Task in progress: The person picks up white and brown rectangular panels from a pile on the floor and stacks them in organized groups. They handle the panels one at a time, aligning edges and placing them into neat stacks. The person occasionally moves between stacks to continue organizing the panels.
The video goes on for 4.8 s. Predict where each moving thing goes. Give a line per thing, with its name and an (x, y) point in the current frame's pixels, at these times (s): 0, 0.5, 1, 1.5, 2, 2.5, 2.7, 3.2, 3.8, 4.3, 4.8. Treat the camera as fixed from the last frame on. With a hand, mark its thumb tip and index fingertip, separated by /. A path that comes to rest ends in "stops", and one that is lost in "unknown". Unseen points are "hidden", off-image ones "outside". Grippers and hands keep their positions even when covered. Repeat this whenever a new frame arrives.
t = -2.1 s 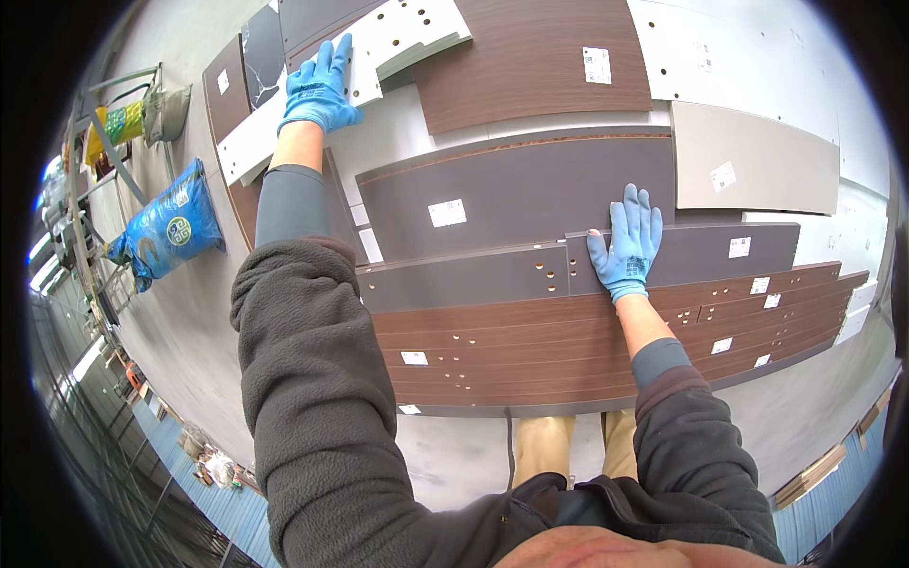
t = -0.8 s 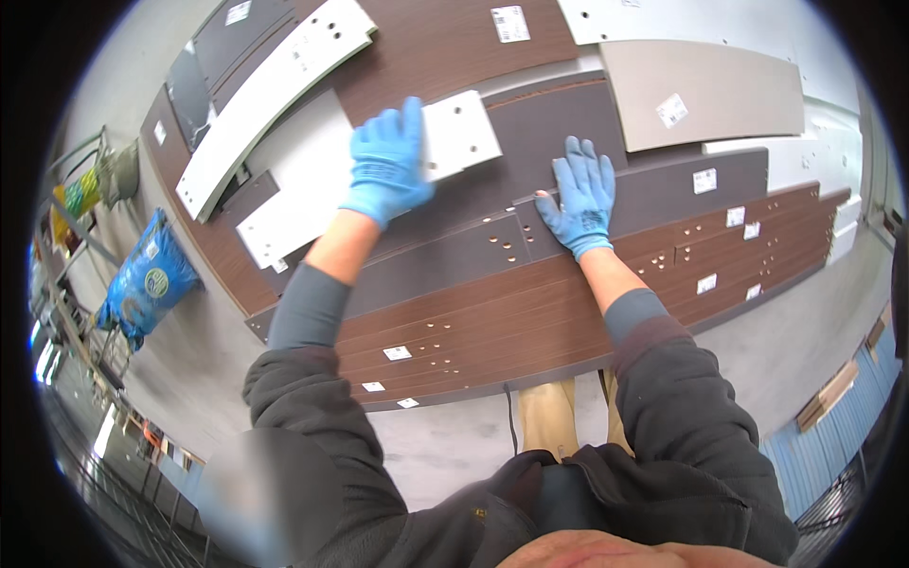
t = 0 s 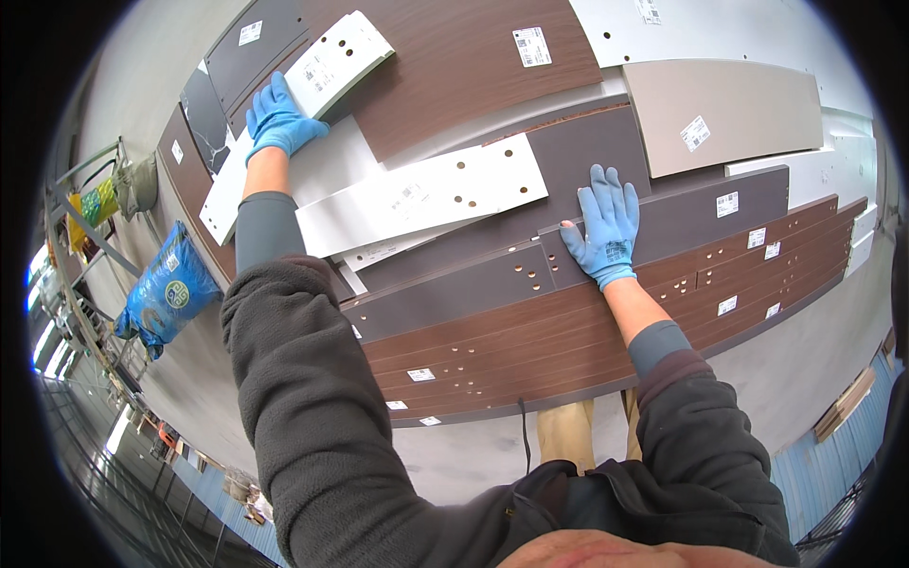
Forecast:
white drilled panel: (284, 114) (316, 138) (64, 322) outside outside (844, 461) (874, 395) (886, 268) (823, 168) (825, 171) (824, 176)
white drilled panel: (291, 124) (322, 149) (78, 331) outside outside (792, 523) (803, 479) (805, 419) (786, 382) (791, 371) (794, 366)
left hand: (319, 124)/(275, 72) (336, 158)/(309, 92) (160, 219)/(64, 232) outside (785, 550)/(780, 551) (785, 520)/(787, 512) (799, 480)/(789, 482) (801, 417)/(782, 411) (790, 383)/(758, 391) (799, 370)/(766, 378) (802, 364)/(772, 369)
right hand: (565, 219)/(584, 192) (565, 218)/(582, 190) (561, 206)/(577, 179) (682, 543)/(745, 509) (746, 539)/(780, 507) (830, 446)/(835, 423) (865, 386)/(863, 366) (881, 246)/(874, 236) (813, 146)/(807, 139) (809, 180)/(813, 148) (809, 181)/(813, 149)

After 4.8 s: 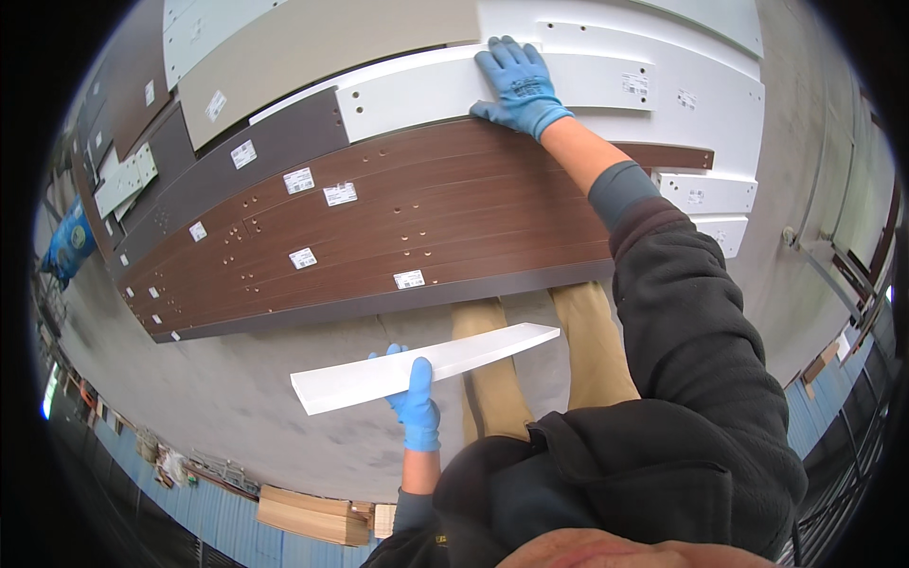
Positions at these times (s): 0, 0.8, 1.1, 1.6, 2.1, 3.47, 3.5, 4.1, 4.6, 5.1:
white drilled panel: (426, 365) (467, 324) (542, 263) (713, 168) (694, 132) (410, 64) (404, 63) (421, 19) (495, 7) (534, 64)
left hand: (415, 363)/(373, 354) (450, 315)/(397, 298) (522, 242)/(472, 223) (555, 138)/(501, 93) (526, 140)/(489, 83) (384, 197)/(313, 197) stops
right hand: (477, 102)/(481, 53) (475, 194)/(471, 147) (535, 301)/(525, 254) (726, 160)/(712, 155) (738, 140)/(722, 129) (487, 45)/(462, 31) (477, 42)/(450, 27) (462, 10)/outside (566, 10)/outside (603, 82)/(586, 69)

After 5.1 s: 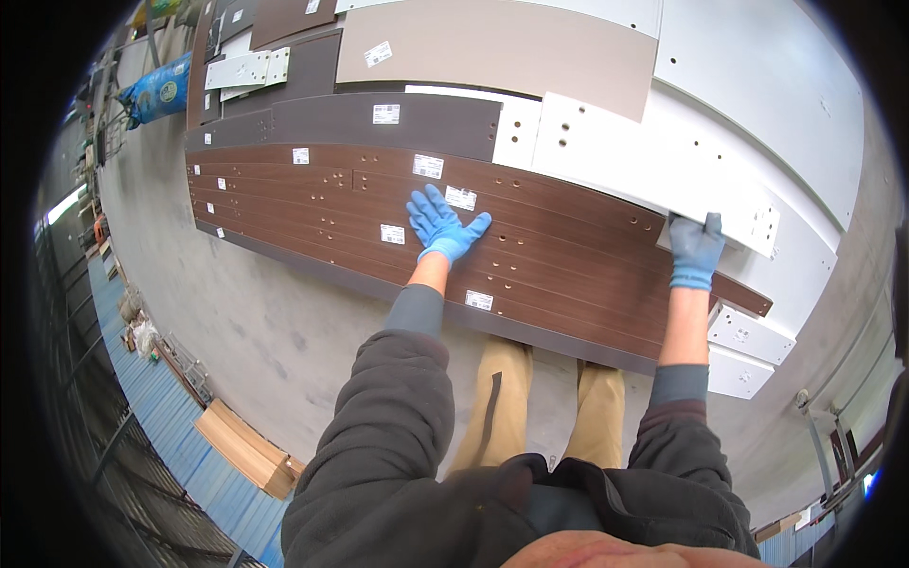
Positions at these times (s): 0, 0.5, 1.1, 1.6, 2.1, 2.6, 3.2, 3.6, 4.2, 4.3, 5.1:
white drilled panel: (236, 71) (236, 71) (236, 71) (236, 71) (236, 71) (236, 71) (236, 71) (236, 71) (248, 73) (250, 75) (274, 53)
white drilled panel: (668, 168) (558, 207) (548, 217) (546, 214) (532, 211) (534, 215) (498, 213) (514, 220) stops
left hand: (490, 218)/(424, 184) (480, 217)/(446, 184) (421, 192)/(442, 193) (457, 233)/(414, 208) (394, 224)/(346, 206) unknown
right hand: (714, 210)/(705, 191) (576, 225)/(563, 208) (538, 229)/(526, 217) (540, 266)/(529, 263) (466, 240)/(489, 189) (493, 231)/(503, 186) (384, 165)/(401, 128) (388, 163)/(410, 139) (389, 167)/(410, 145) (386, 165)/(409, 143) (378, 164)/(397, 141)

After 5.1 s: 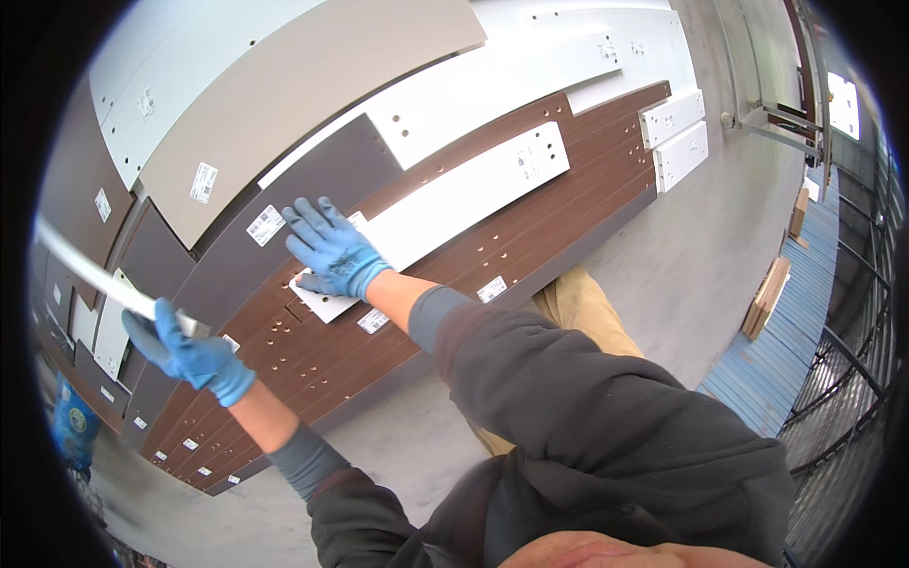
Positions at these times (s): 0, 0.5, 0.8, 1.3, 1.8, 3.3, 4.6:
white drilled panel: (111, 284) (597, 35) (692, 60) (664, 45) (653, 41) stops
left hand: (166, 309)/(147, 296) (584, 156)/(572, 77) (646, 103)/(667, 63) (624, 66)/(646, 39) (617, 63)/(626, 28) (605, 69)/(611, 25) (612, 62)/(619, 23)
right hand: (299, 280)/(294, 242) (539, 171)/(551, 150) (605, 146)/(617, 130) (605, 148)/(611, 134) stops

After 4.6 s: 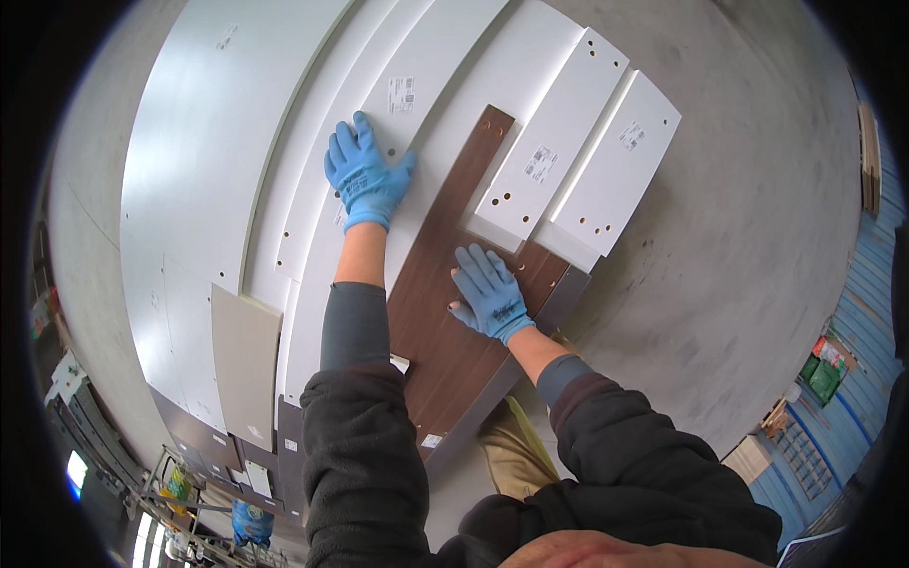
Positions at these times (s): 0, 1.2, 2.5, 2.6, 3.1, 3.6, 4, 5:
white drilled panel: (398, 365) (398, 365) (381, 338) (381, 337) (481, 436) (490, 455) (495, 449) (488, 474)
left hand: (407, 157)/(358, 114) (423, 431)/(379, 428) (526, 488)/(498, 484) (522, 489)/(494, 485) (462, 524)/(458, 506) (453, 544)/(466, 526) (479, 548)/(487, 526) (486, 561)/(494, 544)
right hand: (451, 300)/(457, 272) (455, 289)/(454, 260) (384, 402)/(339, 399) (384, 399)/(340, 397) (487, 519)/(451, 501) (504, 545)/(476, 537) (529, 544)/(509, 533) (505, 548)/(493, 552)

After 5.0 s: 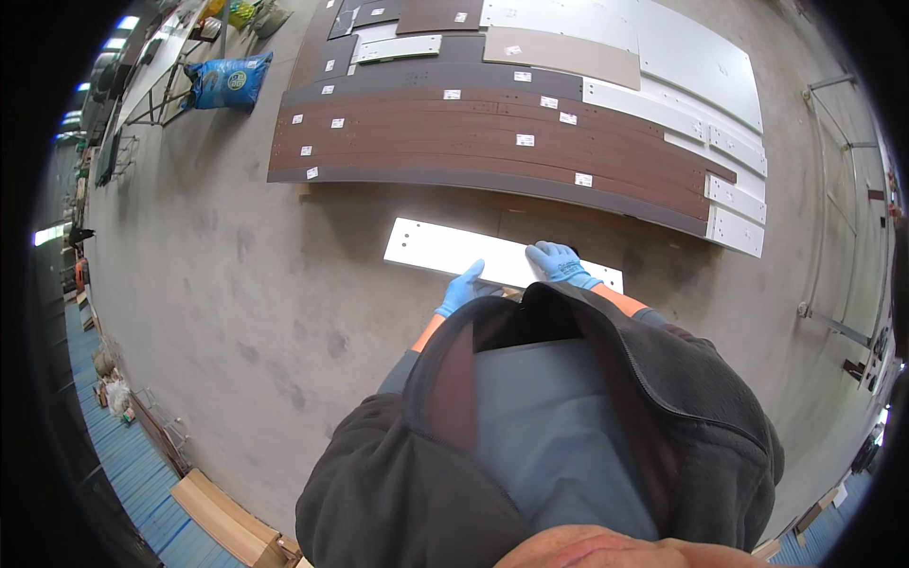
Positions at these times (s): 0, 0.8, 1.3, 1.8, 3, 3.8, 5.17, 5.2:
white drilled panel: (504, 263) (386, 228) (332, 209) (295, 210) (230, 212) (199, 205) (235, 97) (237, 96)
left hand: (479, 263)/(496, 268) (360, 241)/(379, 244) (317, 215)/(338, 206) (262, 230)/(276, 227) (218, 213)/(230, 213) (185, 219)/(193, 213) (204, 120)/(207, 122) (207, 116)/(210, 118)
right hand: (538, 264)/(528, 253) (401, 246)/(394, 210) (361, 202)/(348, 189) (295, 224)/(288, 193) (227, 229)/(229, 199) (208, 198)/(202, 190) (239, 102)/(240, 83) (242, 99)/(244, 80)

